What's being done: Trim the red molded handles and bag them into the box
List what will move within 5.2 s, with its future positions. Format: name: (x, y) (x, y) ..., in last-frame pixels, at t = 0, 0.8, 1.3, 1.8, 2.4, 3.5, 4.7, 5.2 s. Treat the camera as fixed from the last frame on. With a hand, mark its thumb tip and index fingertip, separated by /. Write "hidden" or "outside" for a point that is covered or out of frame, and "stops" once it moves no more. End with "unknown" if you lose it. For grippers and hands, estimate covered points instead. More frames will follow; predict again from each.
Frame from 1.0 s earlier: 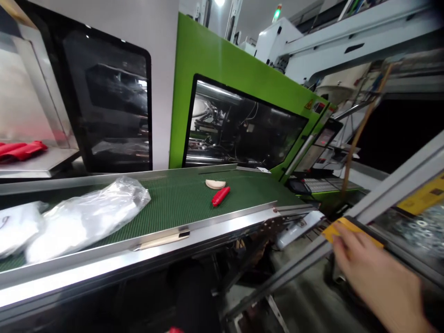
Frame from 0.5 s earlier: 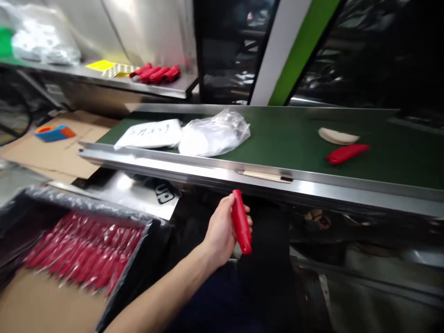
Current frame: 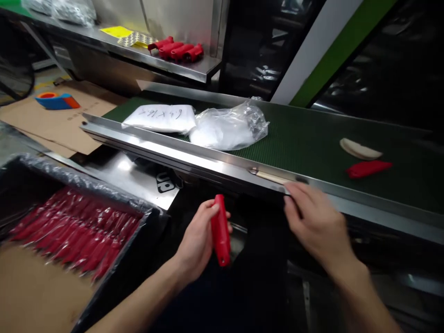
red molded handle: (221, 230) (238, 222) (251, 225) (259, 240) (251, 244) (240, 277) (237, 268) (232, 246)
trimming knife with pale handle: (276, 178) (280, 219) (275, 253) (280, 258) (285, 264) (261, 235) (252, 255) (251, 276)
left hand: (218, 206)/(221, 206) (250, 205)/(240, 203) (232, 199)/(245, 200) (241, 217)/(245, 213) (234, 219)/(236, 220) (246, 240)/(249, 244) (241, 228)/(245, 236) (235, 211)/(238, 218)
right hand: (290, 206)/(285, 188) (275, 220)/(269, 214) (261, 254)/(263, 245) unknown

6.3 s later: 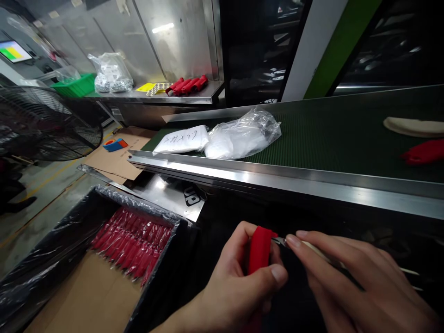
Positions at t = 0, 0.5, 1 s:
red molded handle: (259, 264) (259, 276) (251, 283)
trimming knife with pale handle: (312, 252) (313, 251) (287, 247)
left hand: (290, 269)/(269, 256) (288, 270)/(270, 255) (273, 270)/(275, 261)

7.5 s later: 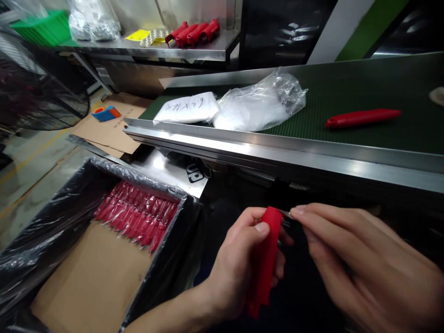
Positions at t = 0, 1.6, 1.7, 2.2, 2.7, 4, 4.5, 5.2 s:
red molded handle: (264, 262) (266, 240) (271, 246) (280, 251) (282, 267) (281, 299) (286, 320) (282, 266)
trimming knife with pale handle: (290, 216) (321, 221) (328, 217) (359, 230) (390, 205) (359, 239) (413, 229) (433, 269)
left hand: (267, 221)/(279, 226) (299, 227)/(277, 208) (307, 237)/(285, 218) (324, 250)/(295, 229) (320, 272)/(296, 248) (284, 247)/(318, 278) (307, 295)/outside (281, 223)/(312, 226)
right hand: (313, 236)/(291, 216) (339, 248)/(331, 225) (334, 238)/(321, 215) (338, 240)/(323, 218) (358, 236)/(357, 211) (350, 267)/(327, 249) (368, 247)/(375, 227) (328, 232)/(332, 214)

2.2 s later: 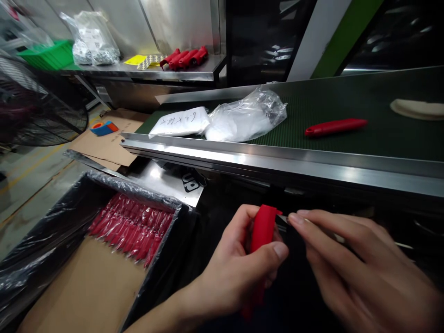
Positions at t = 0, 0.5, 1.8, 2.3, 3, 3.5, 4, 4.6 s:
red molded handle: (260, 252) (262, 265) (259, 295) (266, 316) (265, 267) (249, 217) (248, 218) (214, 222)
trimming knife with pale handle: (305, 225) (326, 203) (314, 234) (345, 222) (358, 252) (274, 262) (270, 257) (324, 161)
left hand: (294, 247)/(274, 230) (291, 267)/(275, 248) (264, 248)/(292, 274) (282, 290)/(336, 326) (264, 226)/(291, 227) (242, 187)/(257, 180) (241, 187)/(256, 181) (209, 199)/(218, 191)
right hand: (312, 239)/(295, 219) (330, 234)/(320, 211) (326, 264)/(300, 246) (340, 244)/(334, 224) (304, 232)/(307, 215) (284, 281)/(260, 264) (286, 277)/(265, 259) (298, 174)/(290, 162)

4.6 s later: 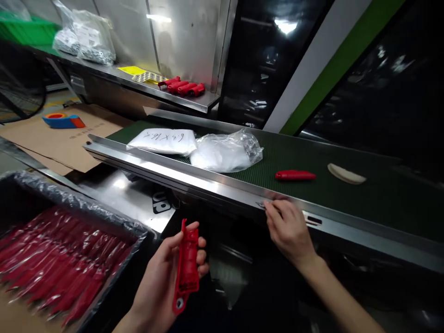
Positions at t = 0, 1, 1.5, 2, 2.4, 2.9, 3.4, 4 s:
red molded handle: (187, 265) hidden hidden (190, 242) (205, 252) (220, 251) (254, 261) (243, 274)
trimming knife with pale handle: (295, 214) (285, 208) stops
small clear plastic bag: hidden hidden hidden (243, 187) (228, 258) (229, 281) (224, 275) (228, 282)
right hand: (271, 215)/(266, 203) (223, 163)/(226, 161) (224, 160)/(228, 160) (233, 185)/(239, 188) (221, 247)/(232, 254) (229, 254)/(227, 239) (287, 303)/(277, 286) (268, 301)/(255, 291)

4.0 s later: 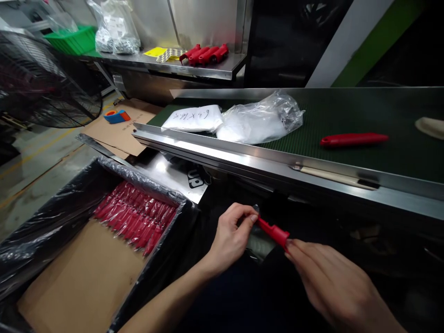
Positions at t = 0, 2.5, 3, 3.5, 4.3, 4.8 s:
red molded handle: (273, 232) (148, 252) (154, 243) stops
small clear plastic bag: (258, 236) (148, 252) (154, 243) stops
small clear plastic bag: hidden hidden hidden hidden (259, 190) (257, 205)
left hand: (255, 216)/(260, 218) (140, 252)/(144, 259) unknown

